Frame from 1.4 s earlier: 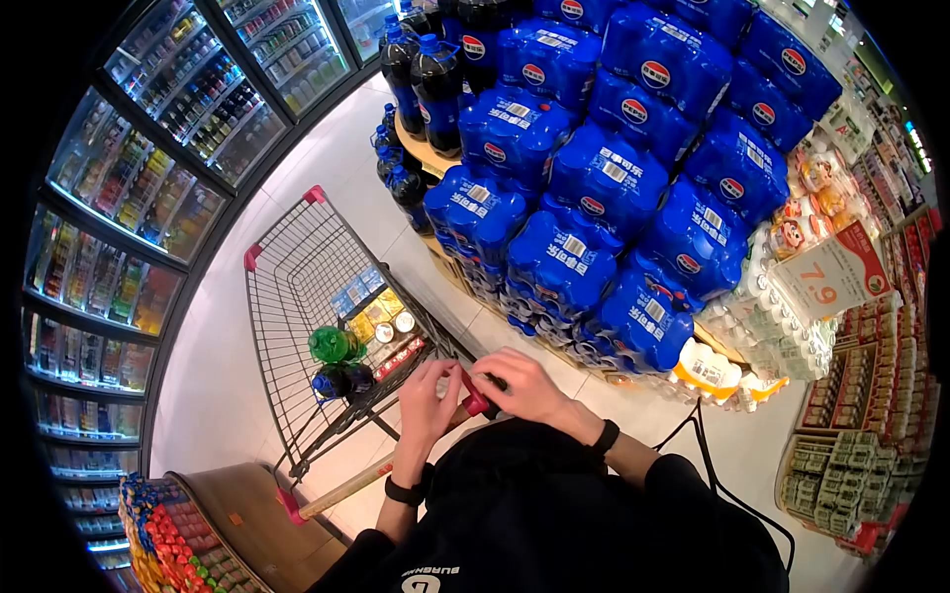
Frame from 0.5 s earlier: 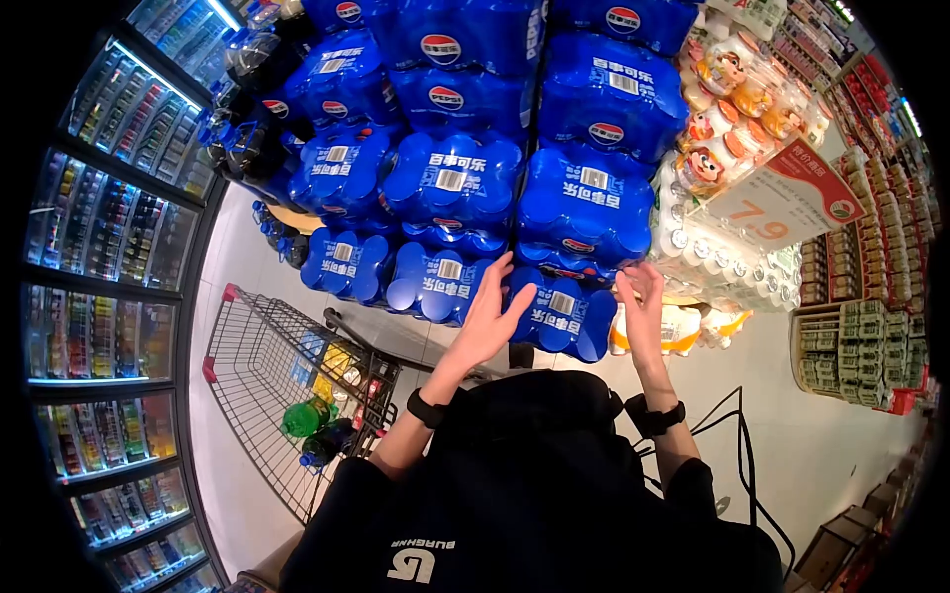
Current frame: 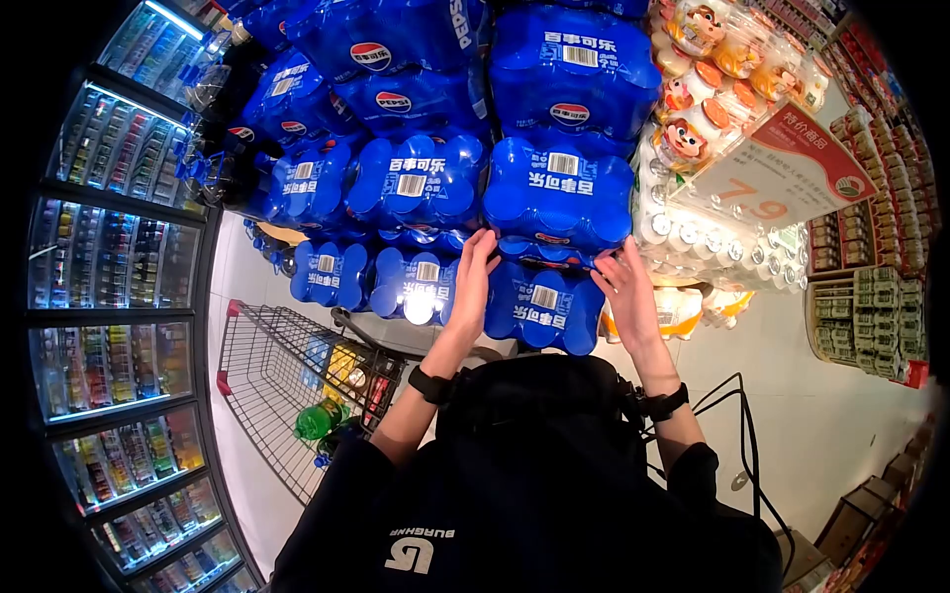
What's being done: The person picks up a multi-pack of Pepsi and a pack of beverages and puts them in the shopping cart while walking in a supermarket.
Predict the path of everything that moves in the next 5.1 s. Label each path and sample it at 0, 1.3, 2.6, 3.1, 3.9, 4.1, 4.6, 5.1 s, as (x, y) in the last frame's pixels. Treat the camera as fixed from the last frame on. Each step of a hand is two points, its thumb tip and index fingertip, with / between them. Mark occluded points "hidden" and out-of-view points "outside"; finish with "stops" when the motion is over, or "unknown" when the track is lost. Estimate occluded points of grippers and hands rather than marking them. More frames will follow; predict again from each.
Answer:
blue Pepsi can six-pack: (558, 196) (560, 191) (555, 216) (551, 275) (553, 283) stops
left hand: (484, 234)/(488, 227) (488, 206)/(494, 225) (500, 233)/(506, 250) (498, 315)/(495, 318) (501, 314)/(488, 323) (504, 314)/(488, 322) (483, 297)/(475, 308) (473, 251)/(482, 253)
right hand: (633, 242)/(610, 244) (628, 223)/(610, 233) (610, 244)/(598, 247) (609, 309)/(600, 313) (608, 300)/(611, 299) (608, 301)/(609, 307) (609, 301)/(608, 296) (614, 299)/(615, 281)

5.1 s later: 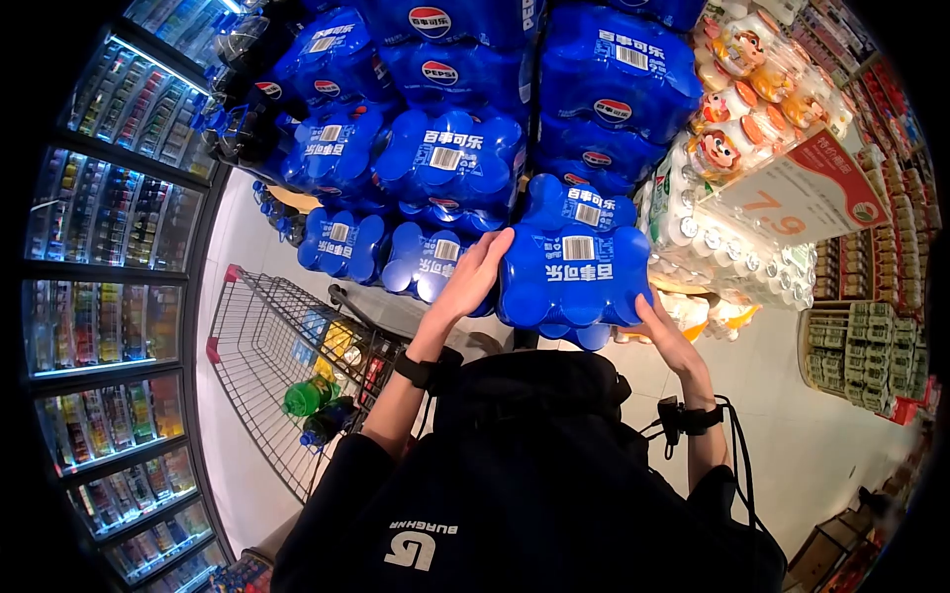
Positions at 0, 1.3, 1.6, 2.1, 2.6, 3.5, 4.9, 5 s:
blue Pepsi can six-pack: (573, 276) (564, 283) (547, 309) (539, 339) (526, 349) (494, 373) (533, 308) (538, 307)
left hand: (503, 231)/(506, 236) (486, 236)/(500, 248) (464, 258)/(495, 279) (471, 327)/(509, 304) (450, 334)/(499, 323) (399, 330)/(453, 329) (507, 397)/(494, 350) (520, 405)/(494, 355)
right hand: (638, 294)/(634, 279) (636, 291)/(619, 282) (625, 281)/(602, 275) (574, 231)/(551, 230) (561, 319)/(558, 255) (598, 379)/(542, 321) (625, 256)/(575, 251) (617, 263)/(564, 260)

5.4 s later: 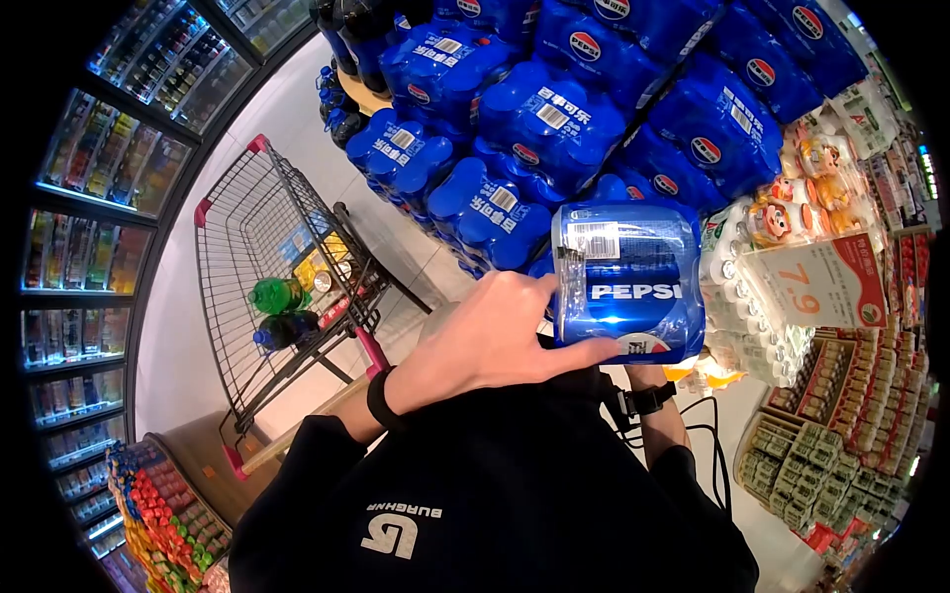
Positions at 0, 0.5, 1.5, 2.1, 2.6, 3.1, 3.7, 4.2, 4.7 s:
blue Pepsi can six-pack: (626, 283) (579, 263) (568, 269) (551, 271) (535, 290) (529, 284) (532, 274) (546, 273) (554, 282)
left hand: (592, 348)/(564, 297) (512, 218)/(513, 198) (509, 200)/(533, 226) (470, 217)/(524, 235) (441, 253)/(494, 263) (437, 255)/(489, 262) (433, 222)/(488, 217) (444, 218)/(491, 216) (434, 177)/(487, 172)
right hand: (678, 280)/(641, 254) (665, 260)/(618, 255) (652, 235)/(611, 239) (659, 249)/(626, 241) (612, 283)/(616, 244) (590, 299)/(611, 240) (610, 285)/(639, 243) (645, 298)/(641, 261) (604, 365)/(676, 264)

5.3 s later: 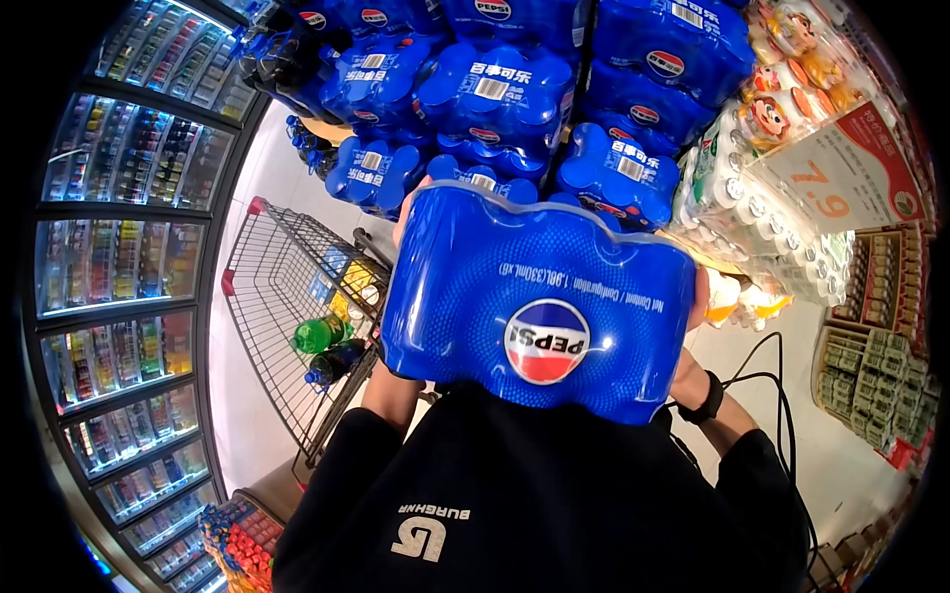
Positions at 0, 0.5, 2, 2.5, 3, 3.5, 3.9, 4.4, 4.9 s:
blue Pepsi can six-pack: (539, 304) (539, 353) (376, 460) (412, 467) (476, 470) (476, 490) (454, 499) (414, 529) (349, 558)
left hand: (409, 182)/(456, 184) (424, 206)/(457, 248) (312, 427)/(343, 424) (336, 460)/(371, 438) (399, 469)/(427, 442) (404, 500)/(426, 468) (403, 521)/(420, 493) (390, 546)/(406, 530) (338, 580)/(350, 555)
right hand: (618, 378)/(671, 248) (677, 364)/(621, 284) (406, 513)/(420, 414) (456, 477)/(443, 450) (517, 477)/(506, 452) (509, 495)/(495, 464) (477, 491)/(469, 476) (415, 526)/(420, 505) (342, 553)/(351, 541)

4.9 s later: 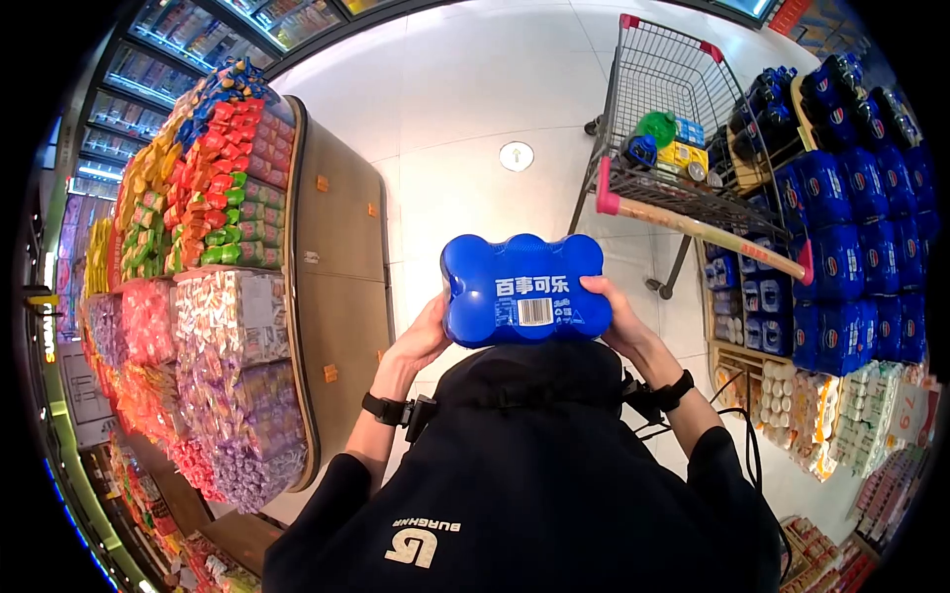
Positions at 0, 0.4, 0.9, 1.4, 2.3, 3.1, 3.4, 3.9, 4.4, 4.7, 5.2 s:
blue Pepsi can six-pack: (524, 291) (486, 219) (493, 125) (562, 107) (625, 20) (677, 47) (682, 54) (672, 82) (662, 96) (664, 105) (666, 108)
left hand: (440, 294)/(473, 286) (405, 213)/(441, 222) (424, 103)/(457, 133) (526, 61)/(530, 95) outside/(624, 19) (710, 41)/(696, 51) (719, 60)/(707, 67) (706, 93)/(694, 93) (696, 112)/(681, 112) (697, 122)/(687, 123) (696, 126)/(683, 124)
right hand: (582, 276)/(553, 277) (535, 201)/(533, 197) (537, 95)/(550, 111) (605, 107)/(612, 133) (665, 39)/(643, 45) (696, 79)/(684, 75) (691, 84)/(687, 76) (672, 106)/(672, 99) (649, 116)/(653, 112) (644, 120)/(651, 118) (646, 121)/(653, 121)

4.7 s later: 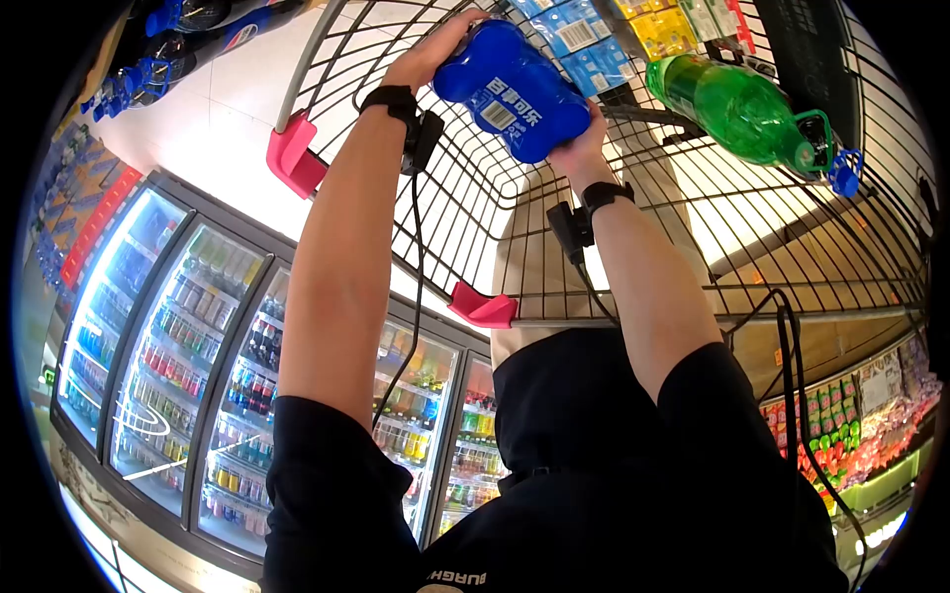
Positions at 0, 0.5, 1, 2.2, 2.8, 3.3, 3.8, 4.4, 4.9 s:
blue Pepsi can six-pack: (512, 90) (508, 80) (508, 78) (517, 74) (509, 69) (502, 63) stops
left hand: (482, 9)/(492, 25) (483, 6)/(499, 28) (485, 5)/(498, 28) (520, 87)/(456, 28) (567, 135)/(507, 53) (540, 122)/(506, 45) (561, 120)/(448, 73) (525, 123)/(477, 40) (523, 121)/(486, 38)
right hand: (587, 99)/(555, 87) (586, 95)/(555, 80) (587, 95)/(555, 78) (530, 93)/(577, 100) (579, 58)/(619, 22) (556, 62)/outside (562, 66)/(606, 8) (520, 99)/(501, 15) (522, 102)/(504, 17)

